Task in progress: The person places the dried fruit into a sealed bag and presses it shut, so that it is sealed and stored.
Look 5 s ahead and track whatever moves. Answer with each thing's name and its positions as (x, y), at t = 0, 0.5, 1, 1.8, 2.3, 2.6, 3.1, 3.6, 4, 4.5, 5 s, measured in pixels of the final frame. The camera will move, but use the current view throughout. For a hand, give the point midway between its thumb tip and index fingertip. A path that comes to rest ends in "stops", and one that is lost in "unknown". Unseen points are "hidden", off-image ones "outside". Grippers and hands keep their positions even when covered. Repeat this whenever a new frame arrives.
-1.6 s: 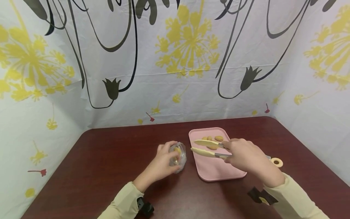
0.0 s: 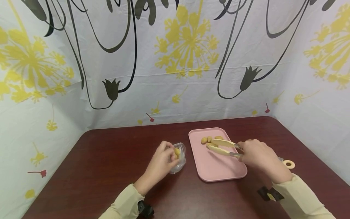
yellow-tipped kitchen tongs: (238, 152) (238, 153) (238, 153) (237, 155) (233, 154) (226, 152) (210, 150) (212, 148) (223, 147) (233, 147) (240, 147)
yellow dried fruit: (211, 145) (211, 145) (210, 146) (207, 147) (198, 146) (190, 146) (177, 151) hidden hidden hidden hidden
left hand: (179, 161) (178, 166) (175, 170) (170, 170) (176, 165) (178, 163) stops
right hand: (243, 155) (244, 156) (243, 155) (240, 158) (233, 155) (225, 152) (212, 151) (214, 150) (225, 149) (235, 149) (241, 150)

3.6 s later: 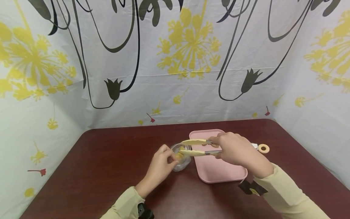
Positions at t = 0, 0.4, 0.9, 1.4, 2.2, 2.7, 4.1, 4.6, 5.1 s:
yellow-tipped kitchen tongs: (213, 149) (224, 149) (234, 149) (241, 149) (241, 150) (240, 149) (222, 151) (211, 153) (217, 150)
yellow dried fruit: hidden hidden hidden (216, 146) (216, 145) (215, 144) (187, 148) (179, 152) hidden
right hand: (215, 151) (226, 150) (236, 150) (242, 152) (243, 153) (245, 155) (221, 152) (211, 153) (218, 150)

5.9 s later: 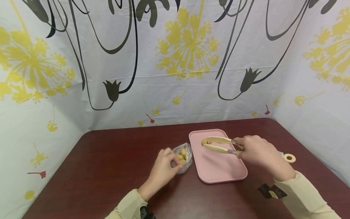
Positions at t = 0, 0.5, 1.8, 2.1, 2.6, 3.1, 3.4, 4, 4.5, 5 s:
yellow-tipped kitchen tongs: (237, 149) (245, 146) (244, 146) (244, 146) (235, 148) (222, 152) (214, 154) (230, 148) (238, 148) (237, 148)
yellow dried fruit: (219, 139) (219, 139) (218, 140) (215, 139) (199, 140) (186, 148) (186, 150) (187, 156) stops
left hand: (184, 167) (184, 166) (184, 156) stops
right hand: (239, 149) (246, 148) (248, 151) (245, 148) (233, 148) (222, 154) (217, 154) (231, 148) (239, 150) (239, 150)

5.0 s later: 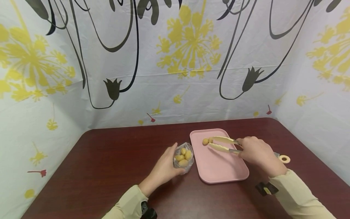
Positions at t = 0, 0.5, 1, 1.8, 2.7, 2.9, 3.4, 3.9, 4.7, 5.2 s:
yellow-tipped kitchen tongs: (239, 148) (238, 147) (239, 146) (236, 147) (216, 154) (212, 155) (221, 152) (229, 151) (234, 150) (232, 147)
yellow dried fruit: (211, 141) (211, 140) (213, 139) (205, 137) (182, 150) (179, 151) stops
right hand: (241, 150) (242, 149) (242, 150) (238, 150) (218, 156) (215, 156) (221, 153) (230, 153) (238, 152) (234, 149)

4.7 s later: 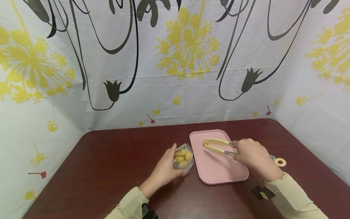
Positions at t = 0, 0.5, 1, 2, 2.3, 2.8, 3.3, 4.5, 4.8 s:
yellow-tipped kitchen tongs: (233, 151) (231, 148) (232, 148) (229, 151) (226, 155) (218, 153) (214, 151) (240, 151) (249, 149)
yellow dried fruit: (206, 143) (206, 142) (207, 141) (198, 142) (191, 147) (186, 149) stops
right hand: (237, 153) (233, 150) (236, 151) (231, 154) (226, 158) (225, 158) (219, 156) (239, 153) (249, 150)

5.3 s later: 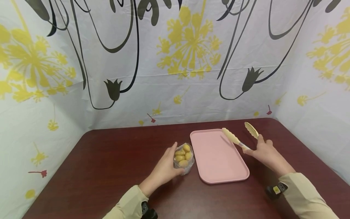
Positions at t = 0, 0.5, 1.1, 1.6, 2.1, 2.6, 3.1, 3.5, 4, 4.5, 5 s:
right hand: (257, 143) (258, 141) (257, 144) (257, 140) (234, 143) (213, 148) (201, 151) (198, 155) (200, 153) (199, 151) (199, 149)

